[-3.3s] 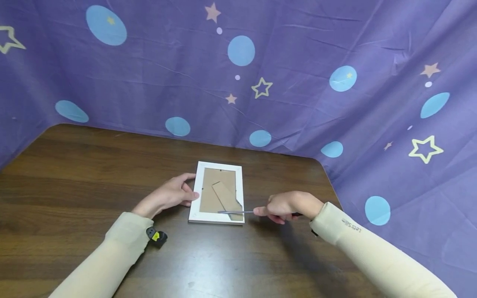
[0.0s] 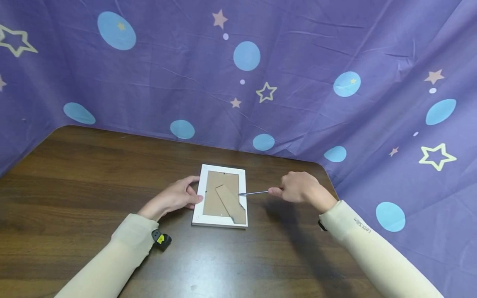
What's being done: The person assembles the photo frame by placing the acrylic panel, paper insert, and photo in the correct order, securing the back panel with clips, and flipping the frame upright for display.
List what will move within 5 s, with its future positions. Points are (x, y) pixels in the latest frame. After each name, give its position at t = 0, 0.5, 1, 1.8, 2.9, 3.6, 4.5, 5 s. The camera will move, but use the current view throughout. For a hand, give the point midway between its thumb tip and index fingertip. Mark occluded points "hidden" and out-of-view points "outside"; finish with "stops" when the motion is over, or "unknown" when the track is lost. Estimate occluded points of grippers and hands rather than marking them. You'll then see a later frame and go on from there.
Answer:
screwdriver with black and yellow handle: (274, 191) (274, 189) (271, 184) (272, 188) (273, 194) (268, 186) (271, 189) (273, 176)
right hand: (272, 195) (270, 191) (268, 187) (268, 191) (269, 197) (265, 187) (267, 192) (267, 180)

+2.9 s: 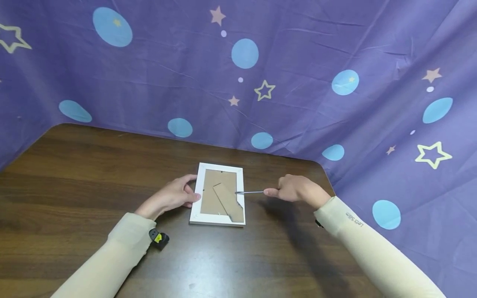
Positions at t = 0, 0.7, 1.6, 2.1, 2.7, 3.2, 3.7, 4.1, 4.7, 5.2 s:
screwdriver with black and yellow handle: (271, 192) (266, 184) (270, 187) (271, 175) (281, 179) (283, 182) stops
right hand: (267, 195) (263, 185) (266, 190) (265, 179) (277, 186) (278, 185) stops

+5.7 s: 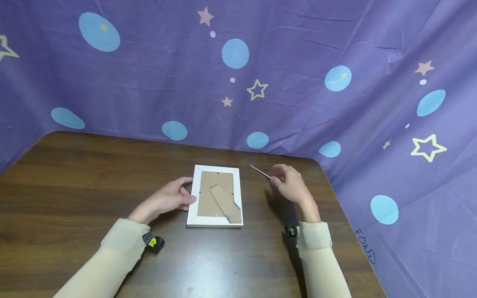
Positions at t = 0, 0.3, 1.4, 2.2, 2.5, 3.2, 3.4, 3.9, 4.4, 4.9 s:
white photo frame: (216, 195) (216, 195) (216, 195) (216, 190) (215, 187) (211, 180) (207, 177) (198, 173) (196, 171) (204, 172)
left hand: (189, 190) (189, 190) (189, 192) (191, 187) (189, 185) (188, 176) (185, 172) (183, 167) (191, 170) (203, 180)
right hand: (267, 173) (248, 175) (228, 195) (227, 194) (227, 193) (239, 169) (236, 161) (234, 154) (228, 155) (229, 156)

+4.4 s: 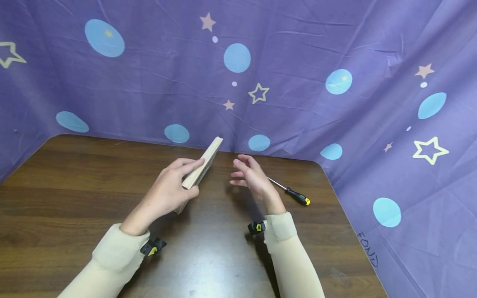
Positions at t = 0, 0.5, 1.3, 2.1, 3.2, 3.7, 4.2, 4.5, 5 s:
white photo frame: (198, 174) (207, 175) (213, 180) (215, 186) (214, 191) stops
left hand: (194, 172) (205, 182) (215, 193) (219, 202) (213, 214) (197, 198) (192, 198) (192, 201) (193, 204)
right hand: (230, 158) (231, 158) (227, 161) (231, 165) (231, 172) stops

